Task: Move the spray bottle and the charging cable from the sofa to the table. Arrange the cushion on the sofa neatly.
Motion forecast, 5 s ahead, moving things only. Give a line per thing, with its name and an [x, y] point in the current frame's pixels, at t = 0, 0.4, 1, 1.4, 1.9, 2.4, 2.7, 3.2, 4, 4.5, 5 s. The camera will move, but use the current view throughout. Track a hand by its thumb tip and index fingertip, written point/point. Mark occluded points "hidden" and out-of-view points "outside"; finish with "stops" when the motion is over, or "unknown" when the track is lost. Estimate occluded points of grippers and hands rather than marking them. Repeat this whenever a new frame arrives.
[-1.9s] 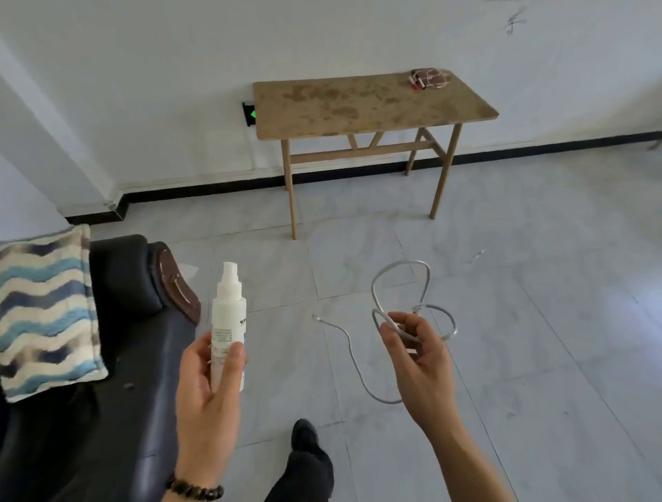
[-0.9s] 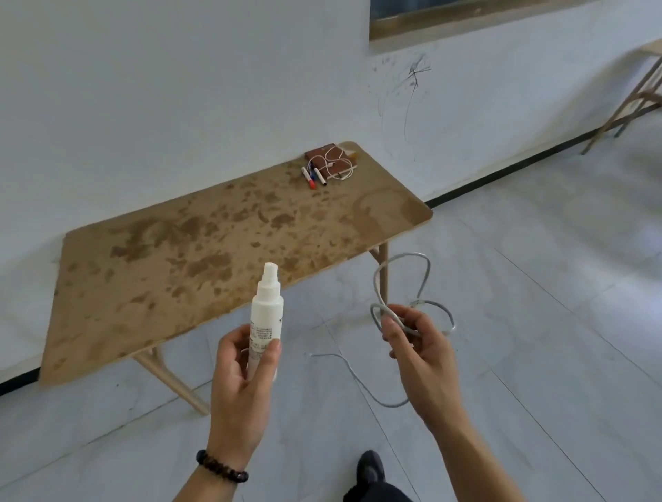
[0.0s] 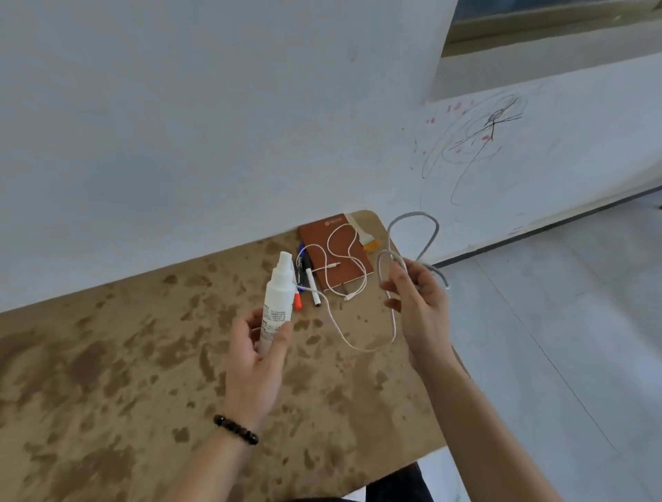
white spray bottle: [277, 302] [304, 294] [329, 289] [333, 285] [333, 285] [333, 285] hidden hidden hidden hidden hidden
white charging cable: [398, 274] [368, 278] [367, 289] [360, 288] [360, 288] [360, 288] hidden hidden hidden hidden hidden
left hand: [288, 323]/[271, 310] [319, 302]/[300, 298] [342, 293]/[325, 287] [338, 285]/[314, 276] [277, 410]/[261, 384] outside unknown
right hand: [394, 263]/[389, 261] [365, 258]/[367, 267] [362, 288]/[362, 279] [383, 284]/[378, 248] [411, 371]/[407, 347] outside/[316, 501] outside unknown

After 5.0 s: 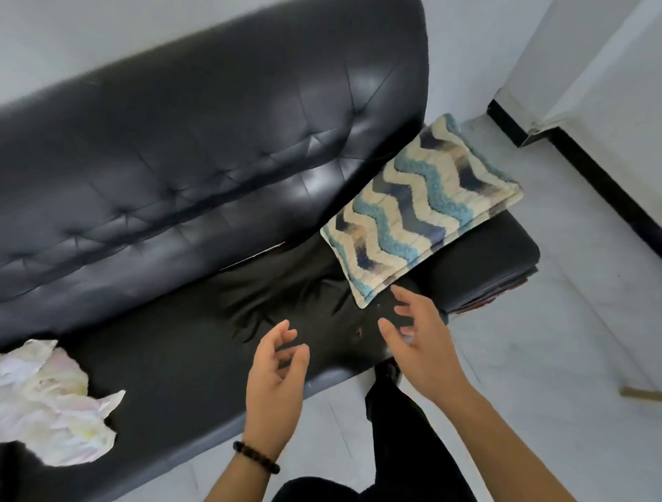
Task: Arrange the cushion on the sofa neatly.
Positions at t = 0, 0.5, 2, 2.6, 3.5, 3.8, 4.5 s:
blue zigzag cushion: [419, 207] [421, 200] [275, 234] [265, 252] stops
left hand: [301, 347]/[290, 321] [356, 229]/[336, 227] [218, 268]/[216, 274] [234, 310]/[228, 299] unknown
right hand: [381, 320]/[390, 287] [398, 215]/[420, 191] [296, 260]/[307, 237] [300, 270]/[297, 261] outside outside unknown

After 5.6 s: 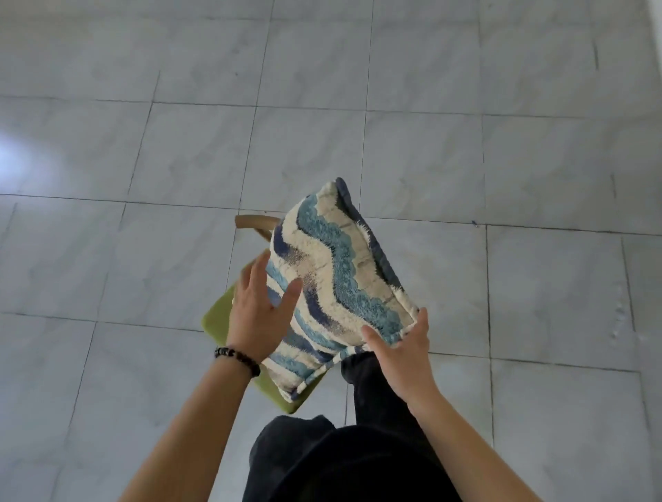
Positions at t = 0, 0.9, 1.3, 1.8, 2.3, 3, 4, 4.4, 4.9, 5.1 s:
blue zigzag cushion: [326, 285] [296, 315] [392, 460] outside outside hidden outside outside outside outside
left hand: [298, 279]/[268, 249] [240, 292]/[224, 283] outside/[316, 462] unknown
right hand: [363, 327]/[423, 305] [311, 390]/[347, 379] outside unknown

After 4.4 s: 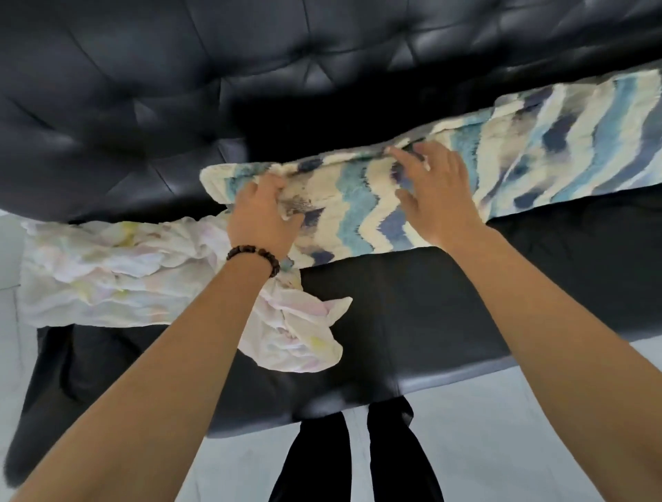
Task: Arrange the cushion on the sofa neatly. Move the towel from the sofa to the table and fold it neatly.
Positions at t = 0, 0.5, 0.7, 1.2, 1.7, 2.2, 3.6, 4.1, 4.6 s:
blue zigzag cushion: [362, 199] [359, 173] [368, 178] [363, 172] [368, 162] [364, 178] stops
pastel striped white towel: [176, 279] [176, 279] [176, 279] [176, 279] [176, 279] [160, 304] [166, 490] hidden hidden
left hand: [298, 213]/[283, 191] [285, 195]/[234, 201] [288, 205]/[272, 210] [271, 203]/[262, 204] [250, 241]/[234, 225] [197, 349]/[188, 336] [214, 411]/[216, 388] unknown
right hand: [404, 194]/[402, 154] [395, 224]/[403, 230] [398, 234]/[404, 225] [389, 227]/[397, 224] [348, 237]/[375, 225] [242, 381]/[232, 361] [362, 417]/[379, 366] unknown

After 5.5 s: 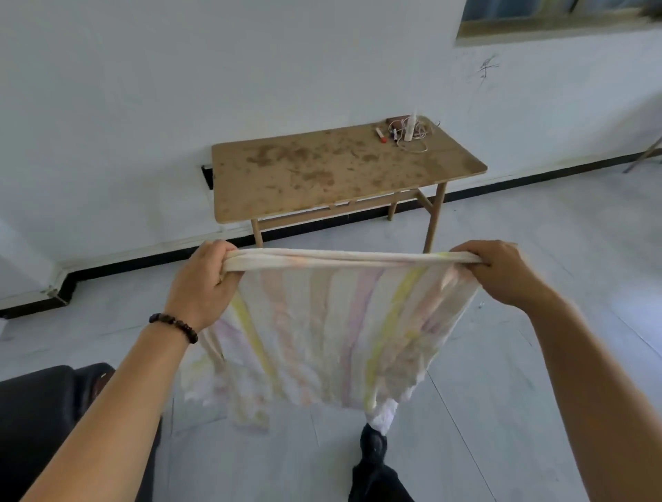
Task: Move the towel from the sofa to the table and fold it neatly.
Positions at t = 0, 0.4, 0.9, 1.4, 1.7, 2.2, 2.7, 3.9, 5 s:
pastel striped white towel: [331, 326] [356, 195] [333, 129] [288, 107] [296, 130] [305, 154] [303, 157] [274, 167] [285, 163]
left hand: [241, 262]/[238, 257] [257, 133]/[266, 119] [229, 103]/[230, 109] [203, 24]/[198, 23] [223, 74]/[212, 70] [246, 120]/[242, 126] [265, 159]/[251, 156] [177, 133]/[171, 131] [212, 191]/[218, 206]
right hand: [470, 263]/[445, 261] [441, 136]/[433, 160] [382, 72]/[402, 65] [349, 32]/[366, 25] [332, 57]/[346, 53] [330, 111]/[338, 114] [306, 149]/[308, 143] [248, 173]/[254, 164] [244, 174]/[251, 167]

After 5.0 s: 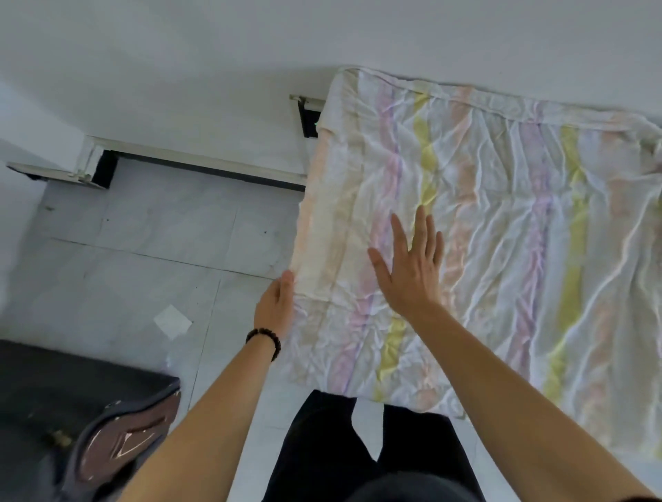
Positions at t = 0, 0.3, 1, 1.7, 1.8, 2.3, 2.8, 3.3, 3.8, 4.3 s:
pastel striped white towel: [481, 248] [473, 262] [502, 284] [502, 284] [503, 277] [523, 270] [615, 306] [632, 302] outside outside
left hand: [289, 272]/[293, 279] [271, 319]/[270, 344] [379, 426]/[354, 392] outside outside outside/[654, 355] outside outside outside outside
right hand: [374, 251]/[397, 219] [342, 348]/[361, 307] [515, 466]/[521, 423] outside outside outside outside outside outside outside

